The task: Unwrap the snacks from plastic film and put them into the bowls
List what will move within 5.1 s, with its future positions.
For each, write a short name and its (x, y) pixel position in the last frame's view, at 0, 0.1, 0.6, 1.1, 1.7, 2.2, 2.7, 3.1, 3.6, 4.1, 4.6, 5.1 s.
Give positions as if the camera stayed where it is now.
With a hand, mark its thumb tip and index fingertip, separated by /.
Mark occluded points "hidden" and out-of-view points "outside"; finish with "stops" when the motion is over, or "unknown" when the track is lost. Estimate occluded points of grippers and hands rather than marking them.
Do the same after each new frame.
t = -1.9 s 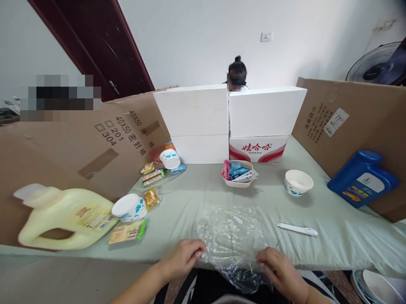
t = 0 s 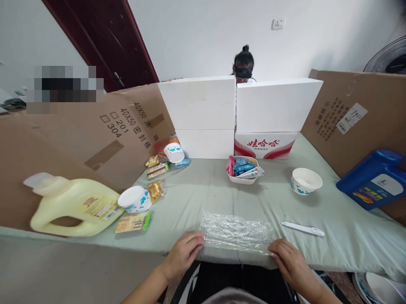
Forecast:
clear plastic film sheet: (236, 233) (235, 230) (237, 228) (236, 227) (250, 235) (242, 228) (242, 227) (242, 228) (247, 226) (247, 227) (246, 220) (246, 232)
left hand: (200, 243)/(205, 244) (201, 231)/(206, 232) (208, 214)/(208, 211) (222, 233)/(216, 214) (248, 254)/(255, 245) (239, 246)/(248, 246) (244, 251)/(245, 252) (242, 236)/(245, 235) (245, 249)/(248, 248) (239, 223)/(241, 222) (245, 227)/(249, 224) (235, 239)/(238, 229)
right hand: (273, 253)/(267, 252) (271, 243)/(266, 243) (265, 228)/(265, 222) (255, 255)/(255, 226) (278, 286)/(269, 281) (244, 214)/(241, 209) (246, 213)/(244, 206) (245, 230)/(239, 216) (259, 260)/(250, 239) (254, 225)/(253, 217) (249, 227)/(245, 215) (251, 245)/(243, 231)

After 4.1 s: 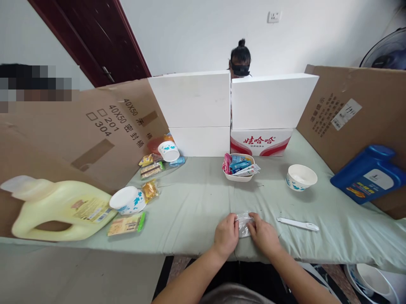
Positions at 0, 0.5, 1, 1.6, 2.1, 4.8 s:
left hand: (235, 221)/(238, 221) (242, 226)/(245, 222) (231, 237)/(235, 227) (228, 235)/(234, 228) (226, 234)/(233, 228) (231, 227)/(231, 222)
right hand: (250, 223)/(249, 215) (245, 226)/(242, 213) (248, 243)/(240, 229) (295, 176)/(297, 173) (292, 174)/(295, 176) (285, 183)/(282, 181)

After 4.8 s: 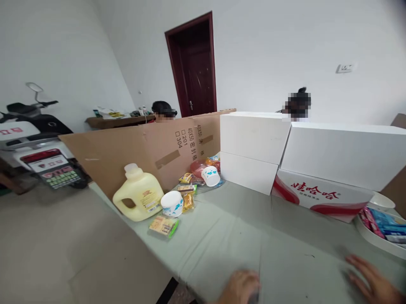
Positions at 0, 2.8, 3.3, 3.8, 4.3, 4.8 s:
blue snack packets: (217, 185) (217, 185) (220, 186) (237, 239) (271, 273) (270, 275)
left hand: (257, 292)/(258, 284) (210, 179)/(203, 177) (222, 188)/(218, 180) (235, 249)/(242, 231) (266, 269)/(262, 254) (265, 281)/(262, 267)

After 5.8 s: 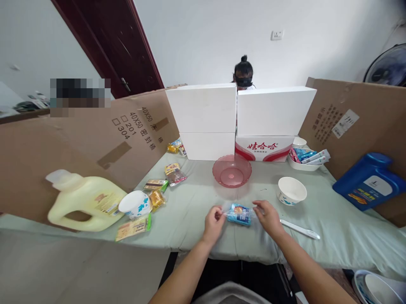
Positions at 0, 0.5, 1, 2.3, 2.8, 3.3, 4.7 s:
clear plastic film sheet: (240, 214) (242, 214) (242, 214) (234, 221) (234, 221) (237, 225) (247, 220)
blue snack packets: (240, 215) (243, 214) (241, 215) (216, 178) (235, 174) (232, 176) (232, 176)
left hand: (224, 213)/(221, 216) (238, 222)/(242, 218) (228, 230)/(233, 232) (217, 184)/(217, 175) (237, 191)/(240, 183) (206, 230)/(209, 217) (221, 214)/(222, 205)
right hand: (255, 208)/(252, 203) (249, 227)/(244, 227) (254, 223)/(252, 217) (251, 222)/(249, 210) (251, 222)/(248, 210) (265, 245)/(260, 224) (270, 216)/(270, 208)

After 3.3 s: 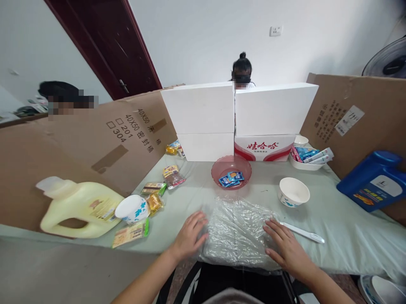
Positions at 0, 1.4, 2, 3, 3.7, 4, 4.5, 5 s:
clear plastic film sheet: (236, 233) (247, 227) (241, 227) (242, 224) (244, 225) (241, 229) (254, 235) (254, 231)
left hand: (205, 235)/(208, 222) (220, 218)/(222, 209) (222, 236)/(217, 214) (211, 216)/(214, 213) (229, 238)/(226, 216) (239, 249)/(240, 233) (261, 276)/(265, 279) (252, 223)/(250, 220)
right hand: (267, 252)/(261, 229) (272, 221)/(272, 212) (264, 235)/(267, 215) (272, 222)/(271, 221) (259, 241)/(260, 219) (268, 260)/(267, 234) (268, 259)/(259, 248) (263, 253)/(255, 248)

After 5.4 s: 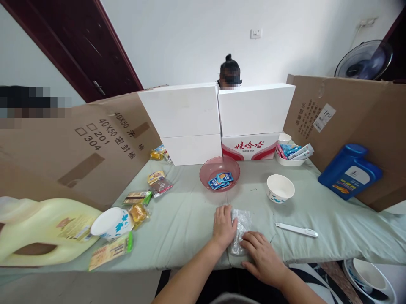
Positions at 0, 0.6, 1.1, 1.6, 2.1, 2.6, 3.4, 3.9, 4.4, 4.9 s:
clear plastic film sheet: (240, 231) (242, 236) (237, 226) (239, 224) (234, 226) hidden hidden hidden hidden hidden
white paper bowl with blue pattern: (280, 188) (280, 188) (280, 188) (280, 188) (280, 188) (280, 188) (284, 174) (281, 176) stops
film-wrapped dark red snack: (161, 187) (161, 187) (161, 187) (161, 187) (161, 187) (161, 187) (161, 187) (164, 188) (192, 207) (237, 226)
left hand: (234, 218)/(234, 209) (242, 232)/(246, 223) (230, 232)/(236, 218) (234, 231)/(236, 229) (228, 230)/(233, 223) (226, 228)/(231, 224) (229, 232)/(232, 225) (172, 187)/(167, 180) (193, 210)/(194, 200) (228, 228)/(225, 215)
right hand: (245, 265)/(239, 245) (247, 254)/(241, 251) (244, 224)/(242, 226) (243, 215)/(243, 215) (233, 236)/(230, 217) (277, 191)/(270, 186) (268, 181)/(268, 183) unknown

